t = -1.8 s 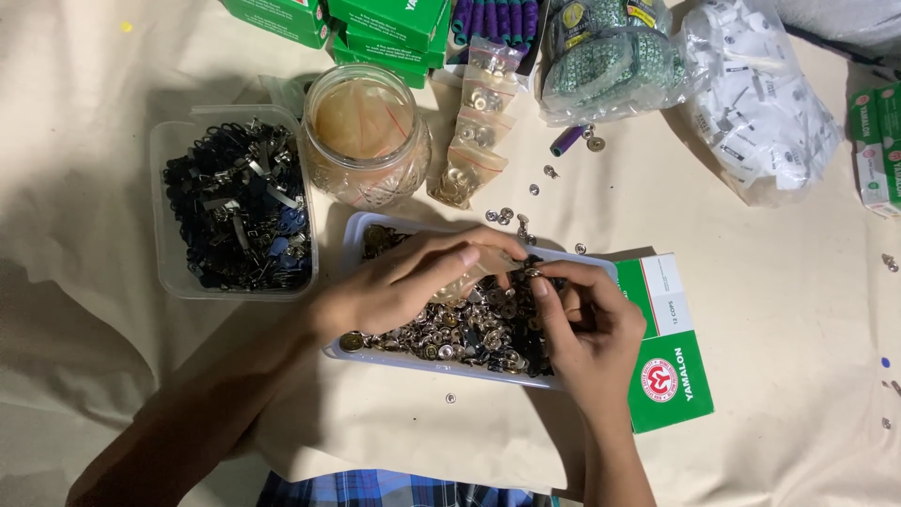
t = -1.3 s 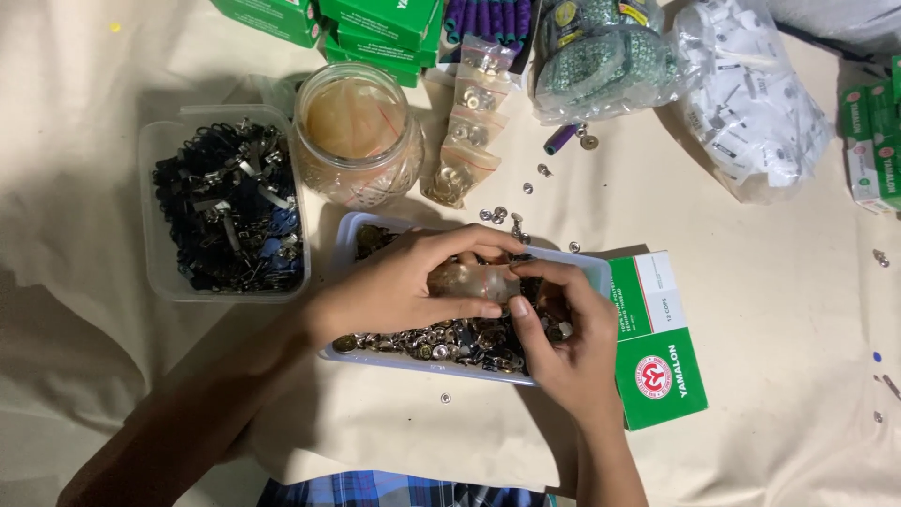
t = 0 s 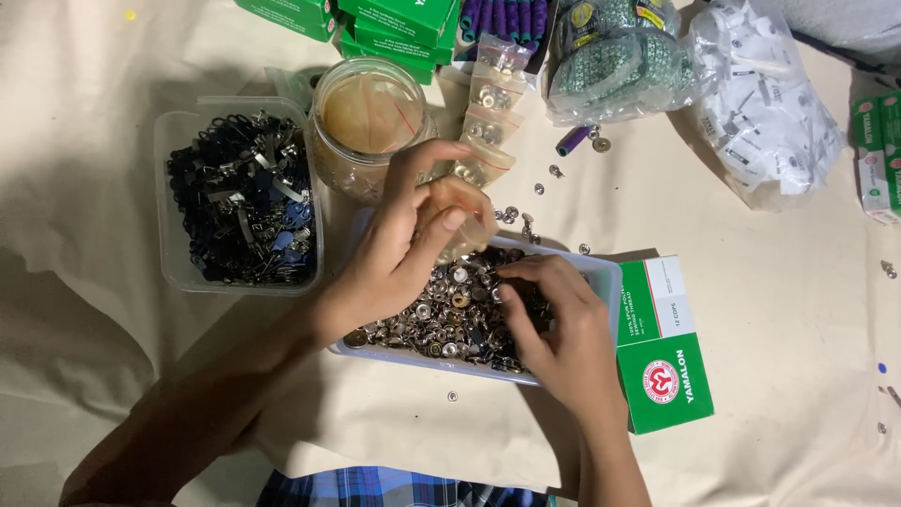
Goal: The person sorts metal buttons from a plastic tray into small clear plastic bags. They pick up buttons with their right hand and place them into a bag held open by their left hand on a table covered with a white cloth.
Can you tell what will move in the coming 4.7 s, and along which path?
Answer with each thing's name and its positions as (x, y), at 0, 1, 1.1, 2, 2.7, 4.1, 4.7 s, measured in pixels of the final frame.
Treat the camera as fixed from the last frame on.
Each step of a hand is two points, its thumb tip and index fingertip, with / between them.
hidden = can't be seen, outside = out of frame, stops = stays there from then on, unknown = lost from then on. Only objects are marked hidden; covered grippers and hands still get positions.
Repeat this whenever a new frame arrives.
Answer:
small clear zip bag of metal buttons: (460, 221) (491, 258) (489, 258) (488, 261) (413, 264) (443, 249) (445, 245)
left hand: (461, 211)/(466, 160) (501, 285)/(517, 218) (501, 287)/(515, 226) (515, 289)/(520, 244) (439, 250)/(464, 244) (446, 241)/(475, 214) (442, 239)/(475, 220)
right hand: (505, 289)/(501, 278) (514, 289)/(513, 282) (516, 286)/(511, 276) (537, 276)/(529, 263) (546, 298)/(515, 297) (512, 296)/(511, 294) (528, 296)/(521, 285)

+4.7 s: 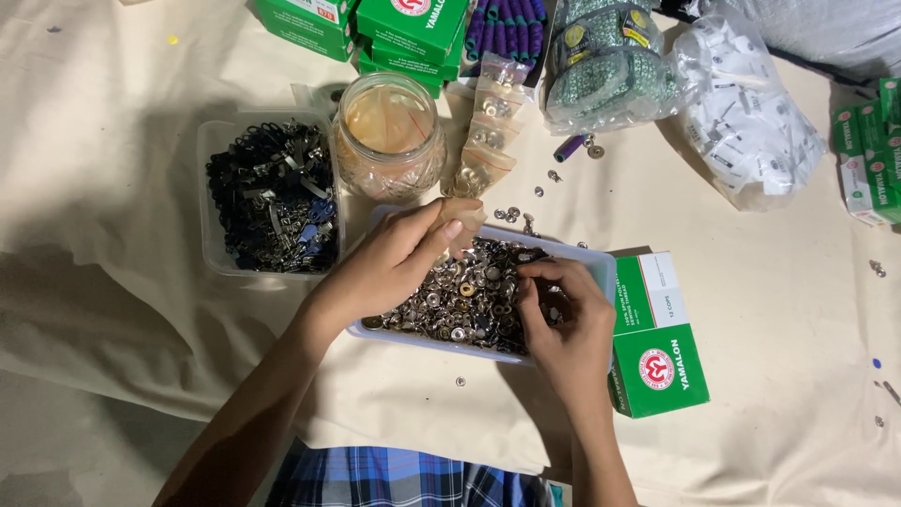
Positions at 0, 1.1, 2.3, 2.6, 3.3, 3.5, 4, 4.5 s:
small clear zip bag of metal buttons: (455, 230) (459, 249) (457, 247) (458, 244) (458, 238) (458, 238) (455, 234) (407, 209)
left hand: (452, 222)/(481, 208) (465, 230)/(462, 253) (459, 233)/(435, 255) (460, 235)/(438, 255) (458, 226)/(444, 250) (459, 229)/(455, 251) (451, 227)/(476, 223) (409, 199)/(443, 171)
right hand: (530, 279)/(523, 268) (494, 305)/(489, 288) (476, 295)/(480, 279) (478, 291)/(479, 276) (480, 294)/(472, 273) (477, 292)/(477, 280) (485, 290)/(470, 282) (383, 324)/(384, 287)

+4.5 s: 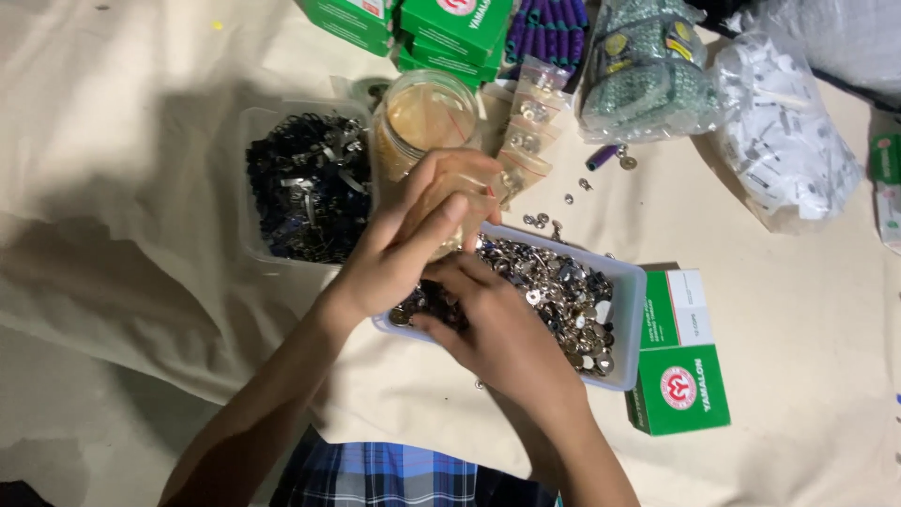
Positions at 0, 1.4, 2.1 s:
left hand: (459, 198)/(489, 172) (461, 184)/(492, 179) (456, 179)/(490, 170)
right hand: (413, 320)/(416, 284) (405, 321)/(410, 297) (427, 291)/(431, 289)

